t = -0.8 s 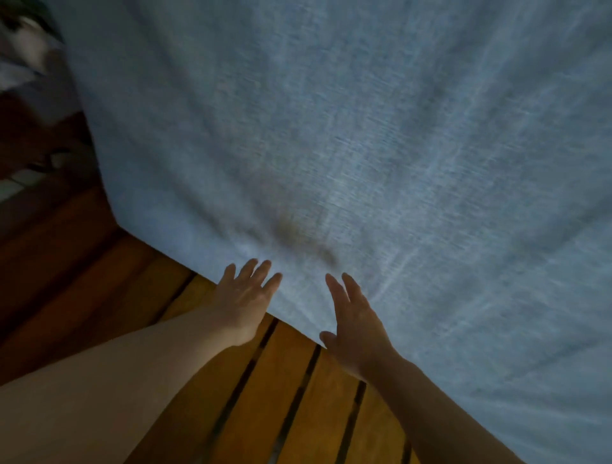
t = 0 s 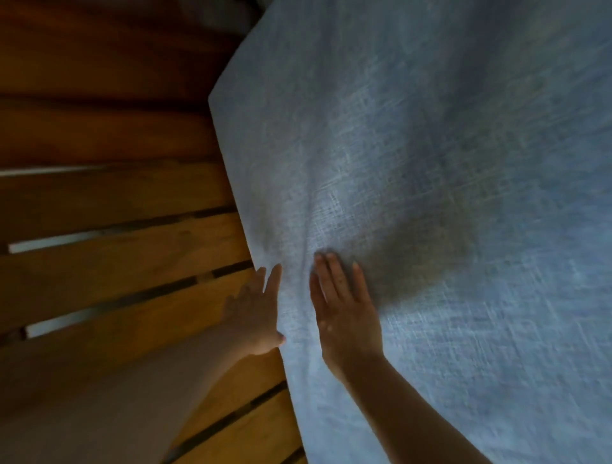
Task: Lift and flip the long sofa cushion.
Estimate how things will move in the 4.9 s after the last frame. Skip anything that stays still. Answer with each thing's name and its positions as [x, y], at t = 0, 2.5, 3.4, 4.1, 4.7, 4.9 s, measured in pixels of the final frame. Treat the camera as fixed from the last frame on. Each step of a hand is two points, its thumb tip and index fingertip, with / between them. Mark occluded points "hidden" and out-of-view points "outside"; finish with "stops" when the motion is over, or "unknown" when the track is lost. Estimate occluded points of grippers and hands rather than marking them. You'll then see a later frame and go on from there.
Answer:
left hand: [288, 336]/[282, 258] [395, 39]/[351, 40] [605, 129]/[537, 64] unknown
right hand: [311, 313]/[313, 256] [403, 0]/outside outside [283, 276]/[281, 237] [370, 366]/[359, 321] [391, 429]/[375, 359]

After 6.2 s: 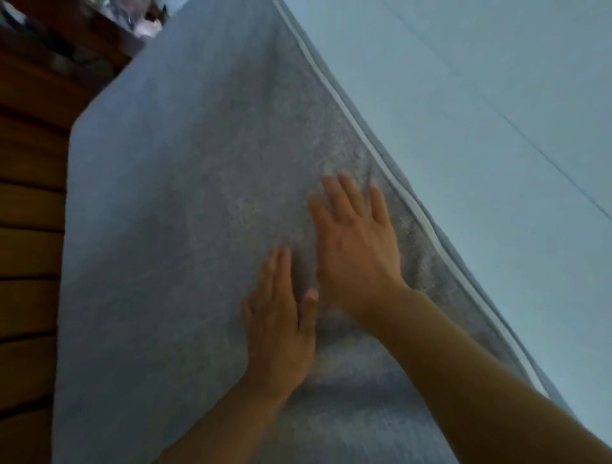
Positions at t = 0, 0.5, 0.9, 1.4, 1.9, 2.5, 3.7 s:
left hand: [311, 289]/[284, 242] [110, 360]/[76, 346] outside/[92, 436] outside outside outside outside
right hand: [314, 233]/[309, 178] [110, 313]/[100, 268] [111, 453]/[107, 402] outside outside outside outside

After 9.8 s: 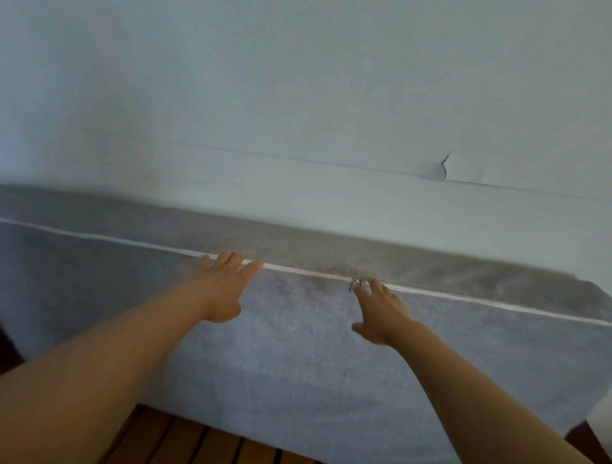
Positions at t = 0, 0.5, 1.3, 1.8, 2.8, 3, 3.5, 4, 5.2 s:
left hand: [238, 302]/[261, 255] [178, 283]/[197, 242] [191, 281]/[205, 235] [156, 319]/[170, 269] [47, 460]/[73, 379] [45, 458]/[89, 379] [62, 432]/[102, 366] [108, 384]/[138, 323] [102, 372]/[102, 325]
right hand: [349, 322]/[353, 280] [248, 291]/[261, 246] [224, 288]/[240, 238] [195, 326]/[212, 268] outside/[165, 401] outside/[166, 406] outside/[175, 393] [213, 418]/[204, 343] [115, 370]/[171, 357]

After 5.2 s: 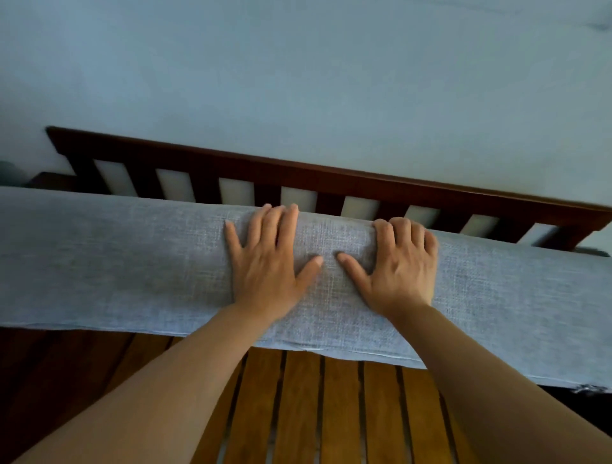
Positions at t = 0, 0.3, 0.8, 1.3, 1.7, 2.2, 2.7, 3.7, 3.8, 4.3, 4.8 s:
left hand: [320, 252]/[287, 207] [326, 253]/[296, 231] [325, 312]/[304, 266] [318, 373]/[305, 316] outside outside outside/[270, 446] outside outside outside outside/[264, 460]
right hand: [342, 247]/[380, 234] [339, 261]/[362, 243] [319, 327]/[346, 280] outside/[323, 374] outside/[316, 417] outside/[291, 454] outside outside outside outside outside

